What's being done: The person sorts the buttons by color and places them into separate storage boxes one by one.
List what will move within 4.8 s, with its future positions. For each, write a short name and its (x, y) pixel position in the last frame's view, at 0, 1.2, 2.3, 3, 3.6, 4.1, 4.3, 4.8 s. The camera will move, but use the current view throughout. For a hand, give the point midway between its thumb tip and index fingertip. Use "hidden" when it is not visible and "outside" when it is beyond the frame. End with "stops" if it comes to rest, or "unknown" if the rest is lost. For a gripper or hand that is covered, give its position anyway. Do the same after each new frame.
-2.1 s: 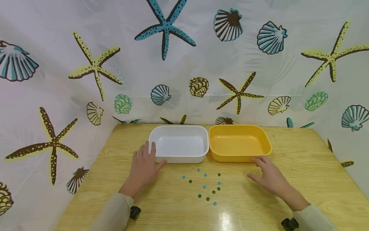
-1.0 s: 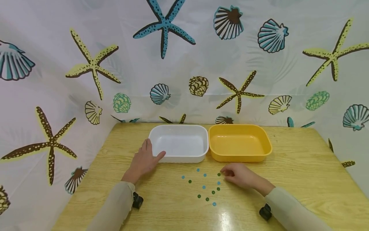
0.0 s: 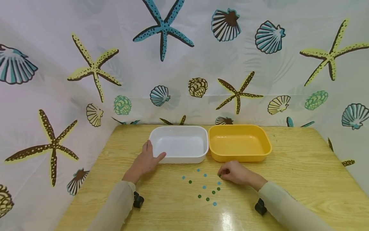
small dark green button: (220, 176) (223, 169) (208, 153) (203, 144) (202, 139) (201, 138) (199, 142) (199, 142)
right hand: (207, 170) (210, 164) (196, 150) (191, 141) (191, 137) (190, 135) (190, 135) (194, 139)

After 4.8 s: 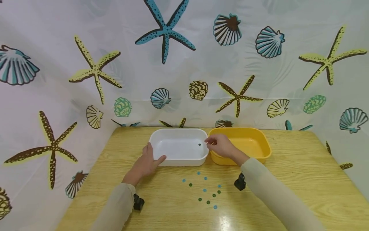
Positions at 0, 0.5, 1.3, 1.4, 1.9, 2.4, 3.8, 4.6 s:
small dark green button: (219, 192) (219, 192) (219, 192) (219, 192) (219, 192) (219, 192) (220, 185) (218, 166)
right hand: (194, 141) (199, 152) (208, 179) (208, 180) (206, 183) (206, 184) (209, 178) (205, 161)

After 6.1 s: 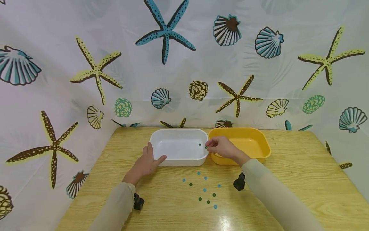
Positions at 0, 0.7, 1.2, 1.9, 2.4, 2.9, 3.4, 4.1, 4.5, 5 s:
small dark green button: (206, 147) (203, 144) (202, 142) (200, 151) stops
right hand: (195, 145) (192, 142) (191, 140) (190, 138) (192, 139) (194, 150) (198, 164) (202, 182) (201, 185) (201, 187)

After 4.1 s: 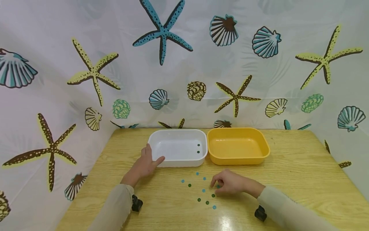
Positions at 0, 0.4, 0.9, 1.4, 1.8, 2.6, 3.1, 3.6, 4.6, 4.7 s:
small dark green button: (213, 196) (213, 196) (213, 196) (213, 195) (213, 195) (215, 188) (216, 178) (214, 165) (205, 152) (204, 150)
right hand: (201, 183) (200, 186) (200, 187) (200, 188) (200, 188) (204, 181) (204, 172) (201, 161) (194, 148) (193, 147)

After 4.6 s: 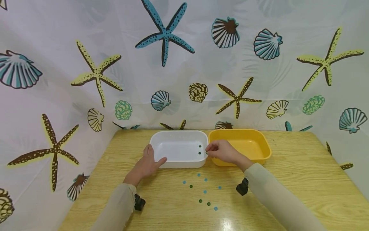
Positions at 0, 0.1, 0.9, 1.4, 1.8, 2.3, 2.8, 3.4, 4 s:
small dark green button: (207, 153) (206, 151) (201, 147) (198, 146) (195, 145) (195, 145) (194, 155) stops
right hand: (195, 149) (194, 148) (190, 144) (187, 143) (185, 142) (184, 142) (187, 142) (195, 154) (197, 178)

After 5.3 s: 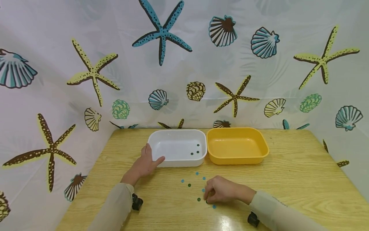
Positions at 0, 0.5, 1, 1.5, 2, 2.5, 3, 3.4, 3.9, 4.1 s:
small dark green button: (207, 201) (207, 201) (208, 199) (209, 182) (211, 164) (204, 154) (200, 148) (199, 143) stops
right hand: (194, 192) (195, 191) (196, 190) (197, 174) (198, 158) (193, 149) (189, 145) (188, 141) stops

